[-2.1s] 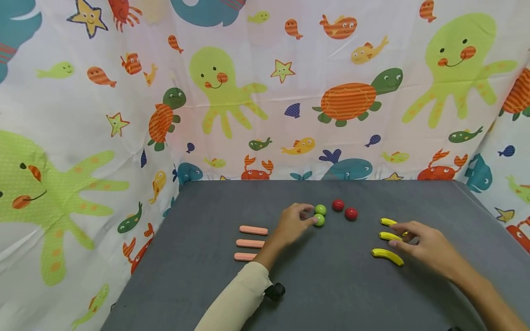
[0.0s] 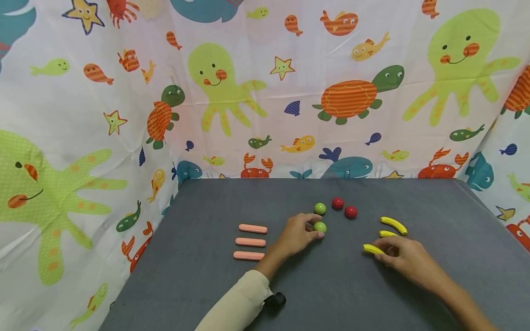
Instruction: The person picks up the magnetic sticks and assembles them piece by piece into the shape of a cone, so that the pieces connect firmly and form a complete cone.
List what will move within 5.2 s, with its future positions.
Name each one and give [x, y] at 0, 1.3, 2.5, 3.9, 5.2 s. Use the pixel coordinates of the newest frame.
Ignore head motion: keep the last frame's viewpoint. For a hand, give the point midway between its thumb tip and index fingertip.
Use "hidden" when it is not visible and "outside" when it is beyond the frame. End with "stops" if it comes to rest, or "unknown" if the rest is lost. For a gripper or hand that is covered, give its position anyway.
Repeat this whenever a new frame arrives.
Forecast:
green magnetic ball: [320, 228] [337, 249] [340, 254] [342, 255] [343, 264]
curved yellow magnetic stick: [378, 252] [360, 254] [360, 265] [336, 274] [326, 270]
left hand: [324, 226] [341, 248] [340, 251] [336, 272] [328, 253]
right hand: [374, 252] [355, 254] [353, 261] [341, 254] [342, 258]

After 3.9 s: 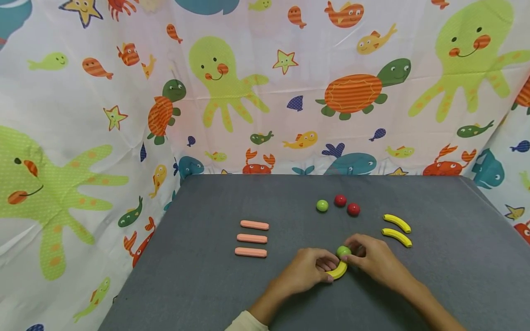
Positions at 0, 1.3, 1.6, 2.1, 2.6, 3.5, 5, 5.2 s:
green magnetic ball: [344, 253] [345, 263] stops
curved yellow magnetic stick: [398, 235] [398, 235] [398, 235] [398, 235] [398, 235] [397, 237] [370, 240] [365, 241]
left hand: [338, 270] [330, 251] [339, 252] [346, 258] stops
right hand: [343, 252] [344, 256] [349, 242] [362, 220] [379, 217] [389, 228] [365, 230] [361, 232]

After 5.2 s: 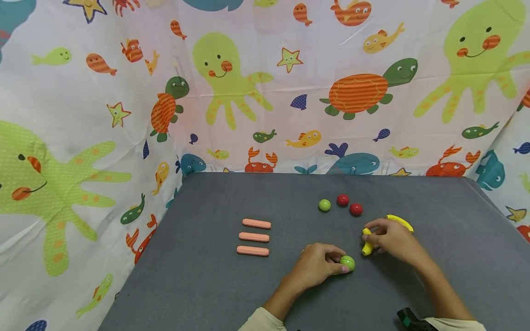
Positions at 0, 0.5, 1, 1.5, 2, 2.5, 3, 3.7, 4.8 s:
green magnetic ball: [348, 264] [348, 264] [347, 264] [348, 263] [347, 262] [352, 260] [360, 257] stops
curved yellow magnetic stick: hidden hidden hidden hidden [332, 268] [340, 273] [356, 274] [364, 277] [365, 279]
curved yellow magnetic stick: [369, 242] [360, 245] [357, 247] [357, 248] [356, 246] [351, 242] stops
left hand: [350, 261] [349, 261] [349, 262] [347, 261] [331, 265] [332, 272] [348, 276] [352, 273] [320, 200]
right hand: [364, 233] [354, 236] [353, 237] stops

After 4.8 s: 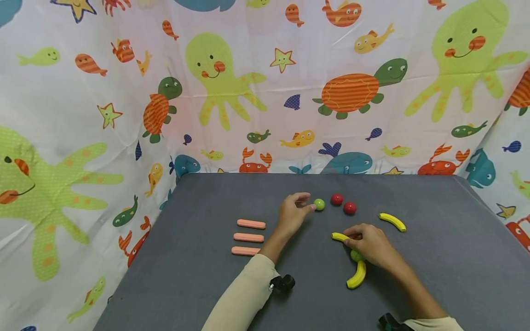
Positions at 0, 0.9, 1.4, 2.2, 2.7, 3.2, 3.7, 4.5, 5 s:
green magnetic ball: [319, 204] [319, 204] [318, 205] [317, 213] [318, 219] [320, 228] [324, 230] stops
curved yellow magnetic stick: [359, 277] [359, 278] [359, 278] [359, 278] [358, 278] [348, 277] stops
left hand: [314, 200] [322, 200] [321, 202] [319, 211] [323, 218] [325, 226] [329, 229] [327, 230] [327, 241]
right hand: [344, 238] [344, 238] [343, 239] [343, 239] [343, 238] [342, 238] [341, 237] [340, 238] [333, 231]

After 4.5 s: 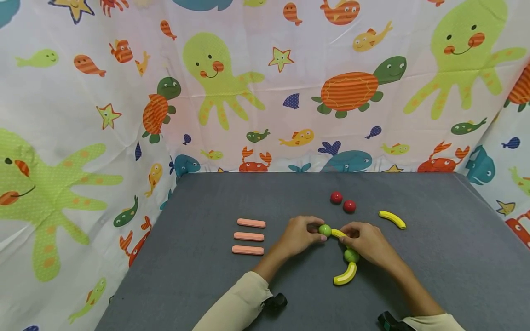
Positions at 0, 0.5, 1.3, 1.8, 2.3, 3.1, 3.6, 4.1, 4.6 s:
green magnetic ball: [351, 256] [352, 255] [351, 256] [350, 261] [347, 268] [325, 267] [311, 259] [307, 255] hidden
green magnetic ball: [325, 231] [325, 231] [324, 231] [333, 230] [344, 235] [350, 247] [345, 253] [342, 255] [343, 256]
curved yellow magnetic stick: [347, 276] [347, 276] [348, 275] [338, 276] [326, 269] [311, 257] [303, 244] [303, 242] [303, 240]
curved yellow magnetic stick: [344, 237] [341, 235] [347, 242] [350, 247] [354, 253] [344, 267] [331, 267] [326, 266] [326, 266]
left hand: [327, 229] [327, 240] [345, 276] [333, 272] [320, 259] [312, 241] [310, 231] [312, 226] [333, 235]
right hand: [339, 237] [333, 230] [324, 227] [332, 228] [340, 232] [348, 246] [345, 253] [344, 251] [353, 228]

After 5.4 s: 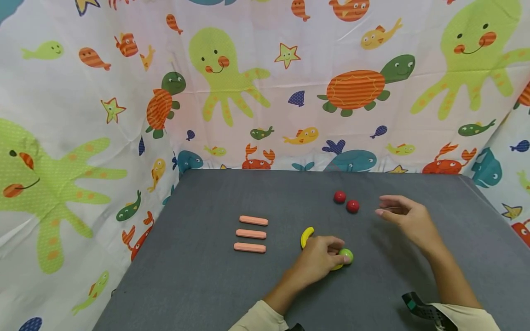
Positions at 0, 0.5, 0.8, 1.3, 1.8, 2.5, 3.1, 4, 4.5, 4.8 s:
curved yellow magnetic stick: [397, 219] [397, 219] [396, 219] [393, 223] [392, 227] [375, 229] [359, 235] [355, 239] stops
left hand: [349, 251] [349, 252] [350, 253] [349, 254] [348, 253] [347, 252] [347, 251] [344, 248] [315, 226] [312, 231]
right hand: [378, 203] [388, 207] [390, 209] [388, 216] [387, 222] [370, 223] [354, 228] [350, 231] stops

